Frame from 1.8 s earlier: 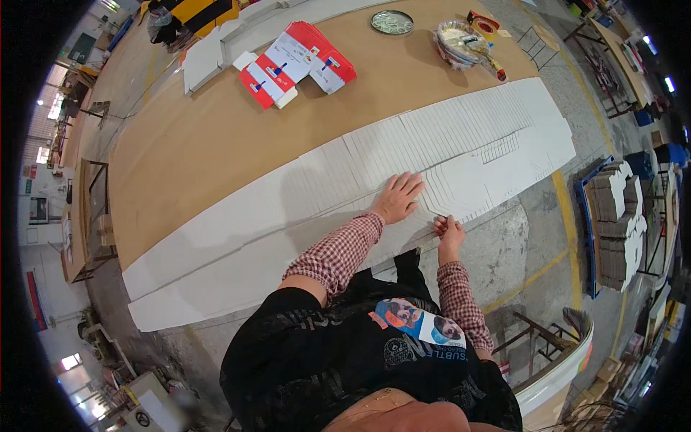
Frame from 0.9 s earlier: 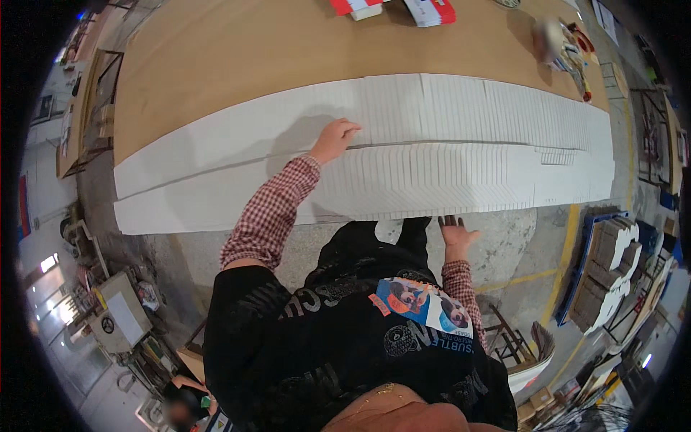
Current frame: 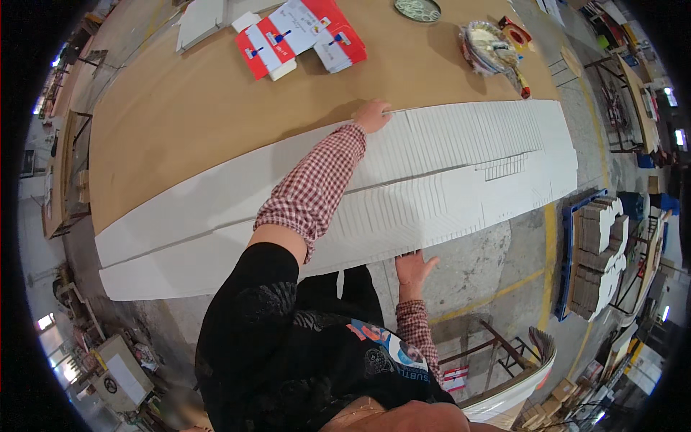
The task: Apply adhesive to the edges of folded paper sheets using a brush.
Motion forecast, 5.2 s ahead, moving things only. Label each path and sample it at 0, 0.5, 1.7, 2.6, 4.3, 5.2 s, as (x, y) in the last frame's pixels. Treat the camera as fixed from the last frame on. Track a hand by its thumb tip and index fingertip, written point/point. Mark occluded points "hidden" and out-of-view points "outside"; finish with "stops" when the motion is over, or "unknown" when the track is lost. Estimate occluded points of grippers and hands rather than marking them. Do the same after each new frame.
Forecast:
left hand: (390, 117)/(388, 110) (386, 109)/(391, 107) (254, 212)/(261, 206) (212, 244)/(208, 229) (297, 258)/(298, 242) (287, 273)/(284, 263)
right hand: (442, 256)/(417, 233) (447, 251)/(418, 229) (398, 265)/(370, 247) (393, 271)/(374, 259) (392, 197)/(391, 188) (398, 153)/(384, 159)

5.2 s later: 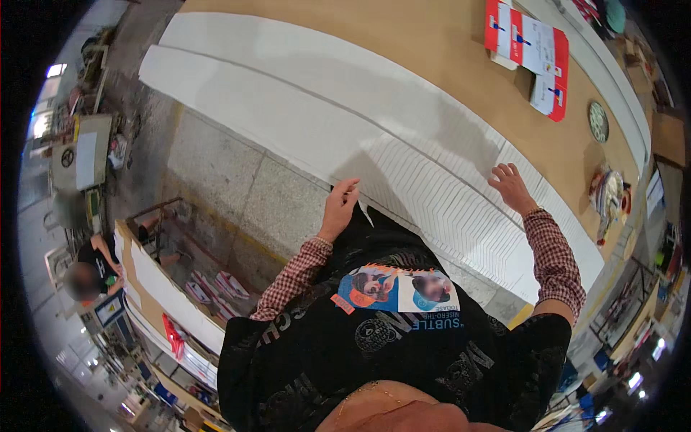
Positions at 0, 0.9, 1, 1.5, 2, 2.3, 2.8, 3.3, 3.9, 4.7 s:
fanned stack of white paper sheets: (443, 214) (443, 214) (443, 214) (417, 192) (409, 196) (432, 208) (418, 192) (404, 182) (401, 182) (387, 177)
left hand: (354, 192)/(355, 181) (337, 184)/(336, 173) (337, 179)/(336, 168) (331, 144)/(324, 133) (340, 154)/(347, 154) (362, 178)/(375, 173) (346, 143)/(361, 134) (331, 130)/(321, 138) (330, 128)/(320, 137) (303, 112)/(304, 117)
right hand: (501, 185)/(489, 179) (488, 194)/(497, 193) (488, 193)/(497, 193) (492, 184)/(494, 170) (437, 285)/(428, 268) (428, 265)/(426, 232) (465, 273)/(459, 243) (468, 244)/(456, 244) (466, 241)/(454, 245) (469, 253)/(457, 252)

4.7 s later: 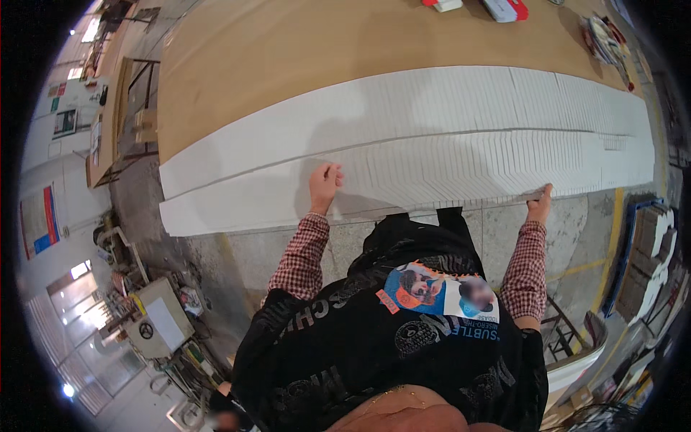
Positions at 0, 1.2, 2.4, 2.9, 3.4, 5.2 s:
fanned stack of white paper sheets: (443, 170) (498, 158) stops
left hand: (338, 167)/(342, 170) (466, 122)/(469, 111) (489, 70)/(486, 60) (452, 147)/(431, 134) (334, 216)/(328, 207) (603, 81)/(599, 73)

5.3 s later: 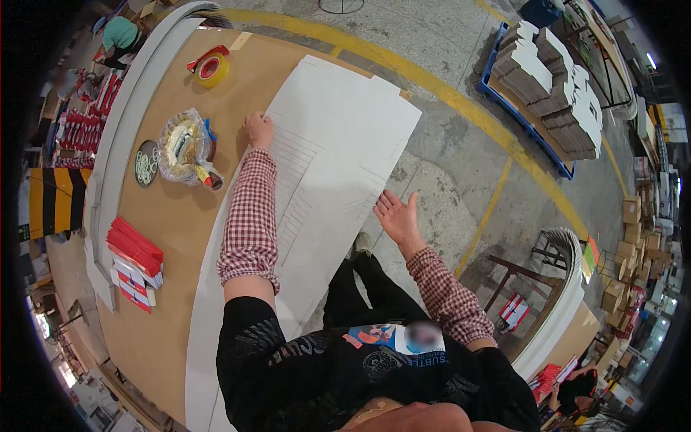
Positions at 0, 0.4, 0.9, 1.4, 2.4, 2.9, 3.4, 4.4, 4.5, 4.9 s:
plastic-lined glue pan: (186, 146) (186, 146) (186, 146) (205, 121) (271, 152) (307, 159) (312, 156) stops
red-tipped wooden brush: (201, 170) (201, 170) (201, 170) (201, 170) (281, 190) (319, 133) (322, 126) (321, 113) (313, 122) (358, 134)
left hand: (269, 115)/(263, 113) (264, 115)/(262, 115) (243, 228)/(247, 216) (232, 134)/(249, 124) (265, 191)/(283, 205) (295, 188)/(313, 200) (349, 254)/(335, 241) (335, 237)/(332, 217) (336, 235)/(333, 216) (341, 232)/(340, 210)
right hand: (415, 188)/(381, 191) (416, 184)/(385, 190) (427, 168)/(411, 175) (479, 212)/(462, 213) (299, 220)/(265, 209) (306, 135)/(308, 127) (307, 121)/(314, 114) (309, 104)/(321, 102) (297, 125)/(308, 118) (369, 105)/(368, 111)

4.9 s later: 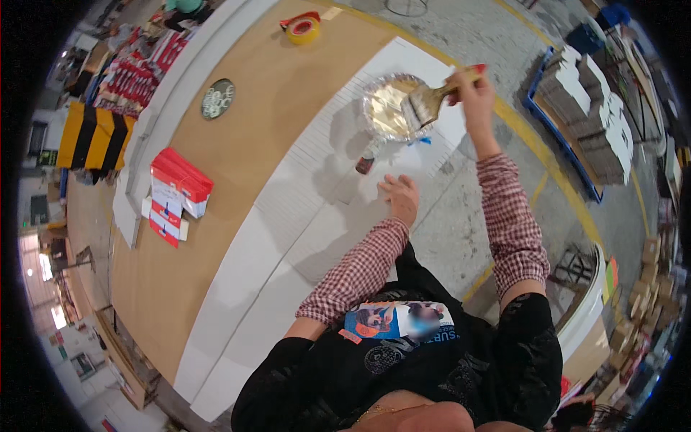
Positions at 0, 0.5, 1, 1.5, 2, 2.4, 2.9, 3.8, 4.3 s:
red-tipped wooden brush: (441, 95) (514, 181) (486, 168) (478, 164) (470, 175) (478, 158) (483, 151) (491, 139) (494, 129)
left hand: (399, 194)/(401, 174) (391, 202)/(389, 177) (383, 206)/(390, 180) (386, 207)/(392, 180) (386, 206)/(392, 183) stops
right hand: (458, 70)/(453, 76) (504, 198)/(496, 198) (468, 190)/(461, 195) (464, 191)/(458, 197) (454, 199)/(450, 204) (464, 188)/(459, 192) unknown

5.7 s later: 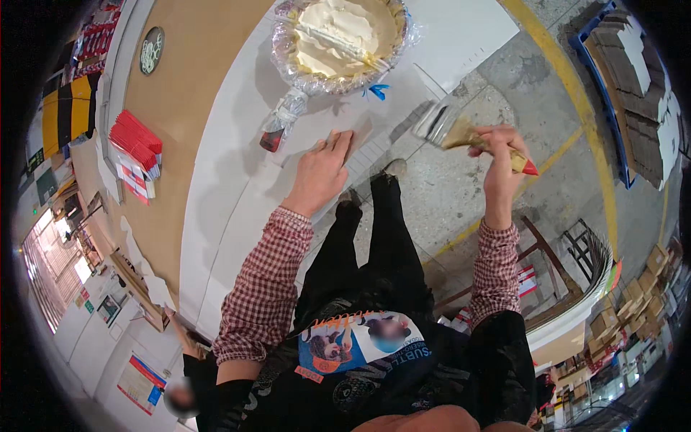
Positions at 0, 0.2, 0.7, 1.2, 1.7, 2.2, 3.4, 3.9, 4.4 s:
red-tipped wooden brush: (471, 136) (443, 161) (435, 168) (409, 189) (442, 206) (436, 187) (378, 218) (380, 233) (375, 228)
left hand: (340, 167)/(347, 133) (341, 166)/(348, 132) (344, 164)/(351, 130) (346, 160)/(353, 129) (366, 179)/(340, 140) (309, 213)/(292, 180) (302, 213)/(295, 183) (314, 209)/(299, 179) (299, 223)/(279, 193)
right hand: (495, 132)/(485, 138) (461, 153)/(454, 159) (442, 166)/(436, 173) (416, 183)/(412, 188) (461, 211)/(451, 213) (454, 186)/(443, 189) (389, 214)/(384, 219) (390, 238)/(386, 241) (382, 233)/(380, 234)

